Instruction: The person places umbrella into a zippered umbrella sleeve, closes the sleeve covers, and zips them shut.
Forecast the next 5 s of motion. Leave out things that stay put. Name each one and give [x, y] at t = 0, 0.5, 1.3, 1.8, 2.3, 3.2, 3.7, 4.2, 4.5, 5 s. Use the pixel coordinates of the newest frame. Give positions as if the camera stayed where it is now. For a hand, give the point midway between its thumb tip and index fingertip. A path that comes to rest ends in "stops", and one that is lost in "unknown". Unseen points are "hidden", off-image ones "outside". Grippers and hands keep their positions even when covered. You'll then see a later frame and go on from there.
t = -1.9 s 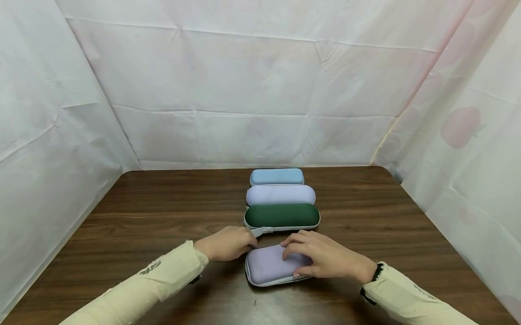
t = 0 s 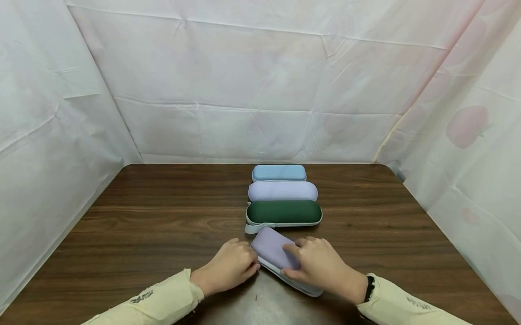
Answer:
purple zippered umbrella case: [287, 260] [290, 269] [289, 271] [287, 271] [285, 268] [285, 260] [284, 257] [282, 256] [284, 257] [283, 246]
left hand: [253, 270] [256, 274] [256, 266] [260, 268] [253, 269] [244, 276] [251, 284] [256, 282] [258, 261] [259, 249]
right hand: [282, 262] [277, 254] [275, 257] [289, 258] [295, 261] [293, 259] [291, 259] [290, 256] [299, 258] [299, 247]

